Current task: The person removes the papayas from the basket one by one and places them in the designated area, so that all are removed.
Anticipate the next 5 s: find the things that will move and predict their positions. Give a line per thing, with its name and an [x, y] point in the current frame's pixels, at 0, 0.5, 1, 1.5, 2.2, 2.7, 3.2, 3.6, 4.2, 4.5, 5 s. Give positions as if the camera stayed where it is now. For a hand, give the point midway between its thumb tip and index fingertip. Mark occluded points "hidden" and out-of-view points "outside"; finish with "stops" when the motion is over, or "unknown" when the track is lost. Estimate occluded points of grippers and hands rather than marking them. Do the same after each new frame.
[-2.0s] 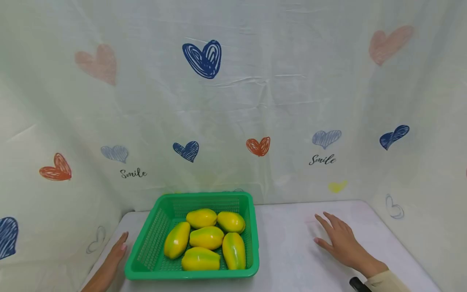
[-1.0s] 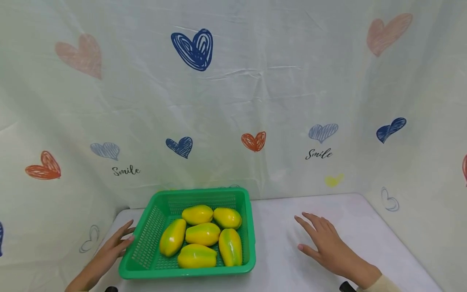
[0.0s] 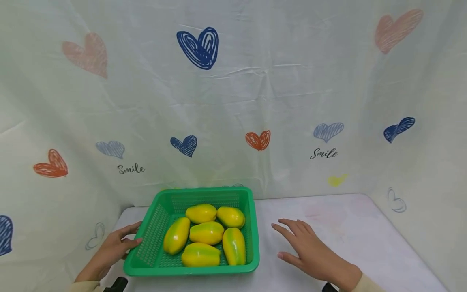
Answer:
yellow-green papaya: [234, 247] [234, 247] [234, 247] [234, 247] [231, 249] [230, 249] [229, 242] [240, 233] [277, 230] [286, 229] [288, 231]
right hand: [273, 244] [249, 240] [233, 246] [231, 252] [227, 256] [226, 255] [223, 248] [238, 240] [275, 235] [284, 233] [286, 234]

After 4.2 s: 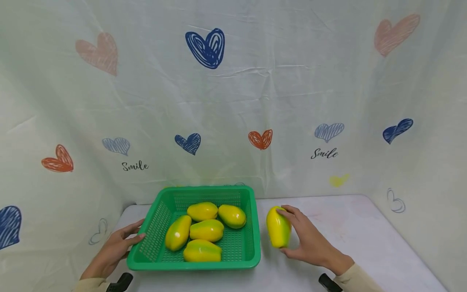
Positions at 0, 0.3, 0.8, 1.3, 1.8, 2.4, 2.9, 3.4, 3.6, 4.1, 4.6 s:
right hand: [277, 232] [285, 231] [287, 232] [284, 232] [285, 232] [283, 233] [282, 233] [281, 231] [280, 230] [277, 229] [272, 231]

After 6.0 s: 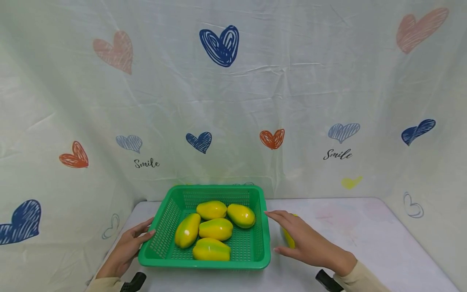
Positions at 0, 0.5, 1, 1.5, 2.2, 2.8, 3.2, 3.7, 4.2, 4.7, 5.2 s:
right hand: [268, 233] [262, 232] [255, 230] [248, 228] [239, 225] [234, 223] [232, 221] [229, 220] [229, 217] [230, 214] [231, 219]

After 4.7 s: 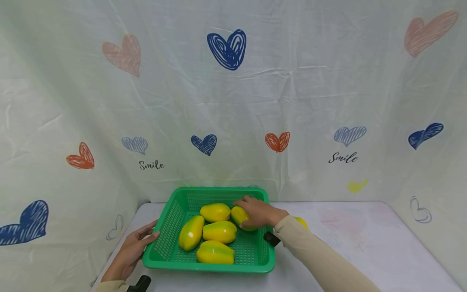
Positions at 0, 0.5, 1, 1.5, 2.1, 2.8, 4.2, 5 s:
yellow-green papaya: [241, 217] [240, 218] [242, 225] [245, 229] [244, 225] [259, 220] [323, 235] [326, 239]
right hand: [234, 217] [235, 222] [238, 230] [240, 233] [238, 228] [251, 223] [319, 238] [322, 242]

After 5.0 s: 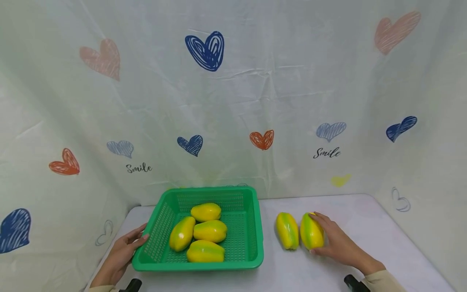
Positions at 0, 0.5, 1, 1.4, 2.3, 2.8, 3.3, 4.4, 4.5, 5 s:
right hand: [309, 235] [308, 234] [308, 233] [309, 233] [312, 235] [307, 238] [297, 242] [274, 238] [272, 238] [261, 237]

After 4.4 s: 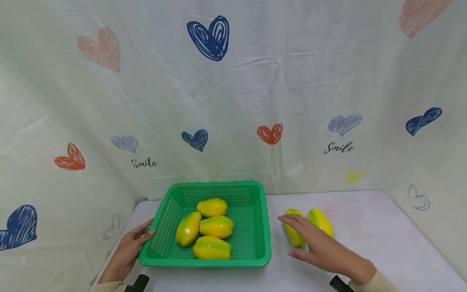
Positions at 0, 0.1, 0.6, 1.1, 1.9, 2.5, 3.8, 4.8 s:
right hand: [282, 238] [280, 238] [268, 236] [255, 232] [231, 232] [219, 235] [207, 255] [213, 255]

